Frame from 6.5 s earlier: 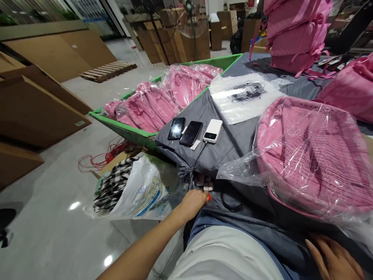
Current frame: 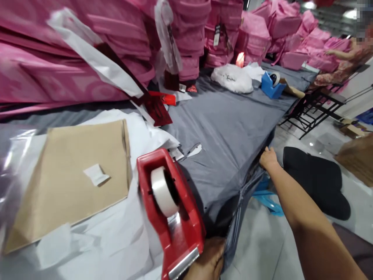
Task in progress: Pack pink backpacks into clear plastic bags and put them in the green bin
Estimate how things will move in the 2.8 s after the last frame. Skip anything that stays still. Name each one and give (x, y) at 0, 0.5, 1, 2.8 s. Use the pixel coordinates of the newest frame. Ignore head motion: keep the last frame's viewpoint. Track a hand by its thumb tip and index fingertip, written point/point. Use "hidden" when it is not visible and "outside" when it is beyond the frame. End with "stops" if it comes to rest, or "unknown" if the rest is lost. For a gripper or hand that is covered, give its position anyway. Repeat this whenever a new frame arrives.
left hand: (217, 253)/(231, 243) (217, 263)/(227, 239) outside/(238, 233) unknown
right hand: (252, 158)/(254, 157) (269, 157)/(274, 158) (252, 175)/(252, 180) outside

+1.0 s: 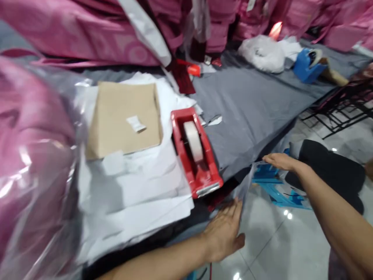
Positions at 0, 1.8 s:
left hand: (242, 244)/(241, 202) outside
right hand: (263, 159)/(263, 165) outside

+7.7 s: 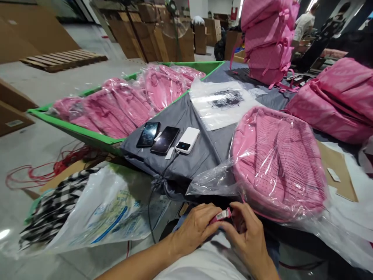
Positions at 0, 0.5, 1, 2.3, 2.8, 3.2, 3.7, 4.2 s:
pink candy pack: (221, 216) (227, 221) (232, 222) (193, 178) (209, 182) (225, 187) (200, 160) (197, 161)
left hand: (222, 222)/(225, 218) (230, 227)/(234, 224) (229, 228)/(237, 218) (192, 172)/(195, 171) unknown
right hand: (226, 221)/(229, 210) (237, 216)/(235, 220) (245, 222)/(238, 215) unknown

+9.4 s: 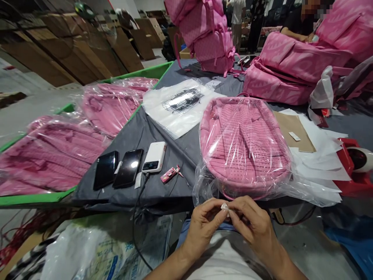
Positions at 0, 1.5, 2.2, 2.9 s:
right hand: (232, 211)/(226, 210) (237, 212)/(228, 203) (237, 211)/(232, 215) (238, 214)/(230, 208)

